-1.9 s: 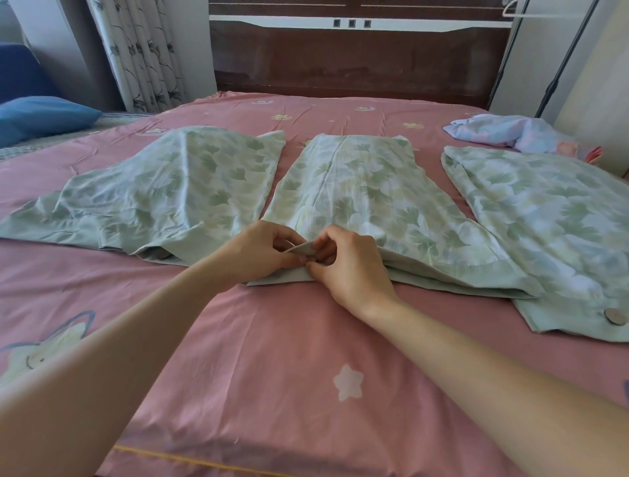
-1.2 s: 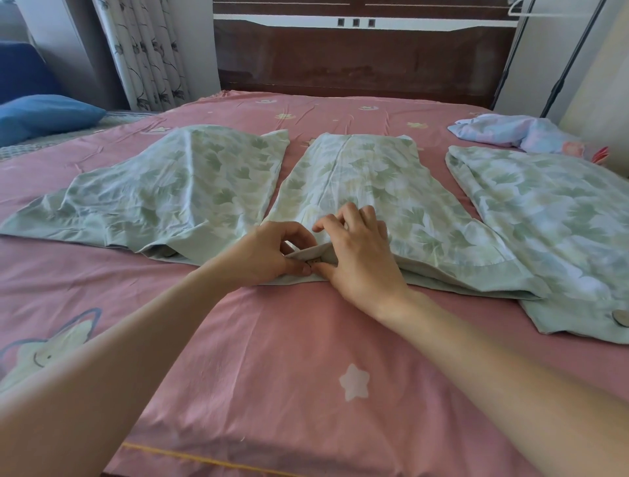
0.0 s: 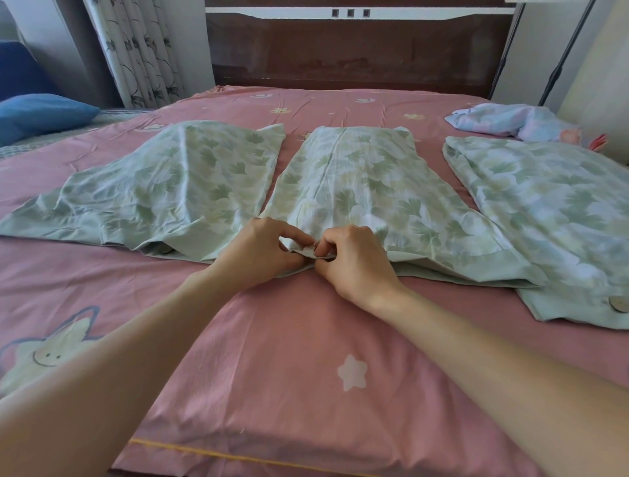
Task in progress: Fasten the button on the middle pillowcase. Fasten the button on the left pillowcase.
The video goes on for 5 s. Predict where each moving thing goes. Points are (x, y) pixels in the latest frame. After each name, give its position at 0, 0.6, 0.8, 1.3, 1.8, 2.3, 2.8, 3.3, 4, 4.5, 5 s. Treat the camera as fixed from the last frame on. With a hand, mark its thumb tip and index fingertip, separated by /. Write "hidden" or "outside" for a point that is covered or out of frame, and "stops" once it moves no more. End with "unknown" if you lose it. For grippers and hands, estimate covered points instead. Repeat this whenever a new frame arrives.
green leaf-print pillowcase: (169, 190) (169, 190) (169, 190) (169, 190) (169, 190) (169, 190) (169, 190) (169, 190) (169, 190) (169, 190) (158, 183)
left hand: (311, 261)/(314, 246) (300, 246)/(315, 237) (280, 244)/(311, 241) (320, 276)/(331, 244) (328, 276)/(343, 238) (329, 275)/(335, 271) (328, 270)/(331, 260) (332, 267)/(331, 259) (298, 279)/(297, 243) (173, 260)/(170, 226) (113, 246)/(114, 212)
right hand: (319, 258)/(316, 255) (337, 255)/(327, 242) (377, 262)/(361, 240) (436, 278)/(403, 253) (443, 233)/(439, 229) (444, 286)/(429, 284) (432, 284)/(413, 271) (432, 287)/(411, 270) (409, 272)/(405, 263) (211, 263)/(204, 235) (153, 248)/(146, 228)

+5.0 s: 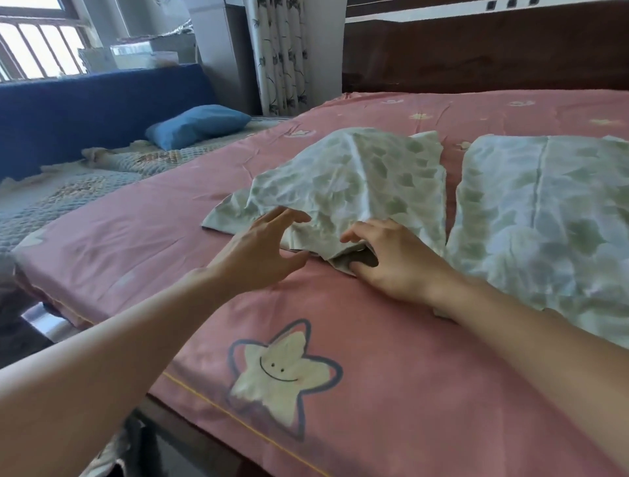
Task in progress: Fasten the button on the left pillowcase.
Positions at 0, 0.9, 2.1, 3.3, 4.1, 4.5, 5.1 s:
green leaf-print pillowcase: (346, 194) (328, 191) (318, 186) stops
left hand: (307, 255)/(309, 220) (275, 229)/(294, 229) (359, 247)/(370, 257) (348, 262)/(366, 244) (356, 259)/(362, 244) (357, 253)/(368, 243) (345, 251)/(364, 247)
right hand: (350, 264)/(342, 242) (361, 256)/(360, 257) (352, 271)/(361, 270) (355, 260)/(358, 258) (355, 258)/(361, 257) (359, 257)/(361, 256) (394, 259)/(373, 248)

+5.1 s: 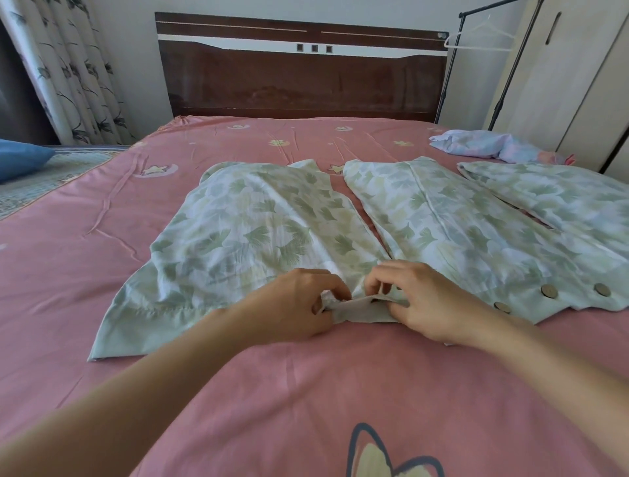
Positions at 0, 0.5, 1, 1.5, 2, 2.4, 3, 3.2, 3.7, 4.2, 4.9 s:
green leaf-print pillowcase: (255, 242) (269, 240) (265, 241) (260, 238) stops
left hand: (333, 312)/(348, 301) (283, 308)/(293, 305) (286, 289)/(283, 298) (281, 299)/(274, 301) (265, 307)/(285, 297) (276, 315)/(281, 294) (277, 313)/(284, 283) (275, 307)/(284, 292) (279, 300)/(284, 287) (274, 296)/(282, 293) (210, 323)/(235, 314)
right hand: (387, 305)/(371, 302) (412, 318)/(411, 313) (276, 318)/(289, 311) (286, 301)/(293, 316) (290, 293)/(297, 309) (278, 304)/(276, 293) (274, 307)/(276, 298) (276, 301)/(278, 305) (283, 296)/(284, 305) (282, 295)/(289, 300) (346, 314)/(336, 311)

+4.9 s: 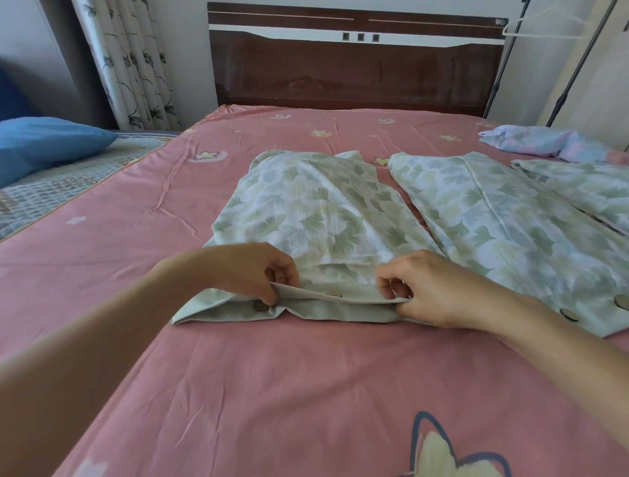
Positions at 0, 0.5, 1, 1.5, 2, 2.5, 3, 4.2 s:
left hand: (269, 302)/(292, 296) (264, 285)/(267, 289) (263, 284)/(264, 288) (256, 282)/(268, 280) (260, 308)/(266, 293) (262, 309)/(265, 291) (259, 302)/(267, 287) (271, 326)/(288, 286)
right hand: (402, 306)/(395, 302) (276, 289)/(301, 292) (273, 298)/(277, 305) (273, 288)/(282, 302) (263, 292)/(268, 299) (262, 300)/(266, 294) (264, 297)/(268, 299) (368, 348)/(349, 296)

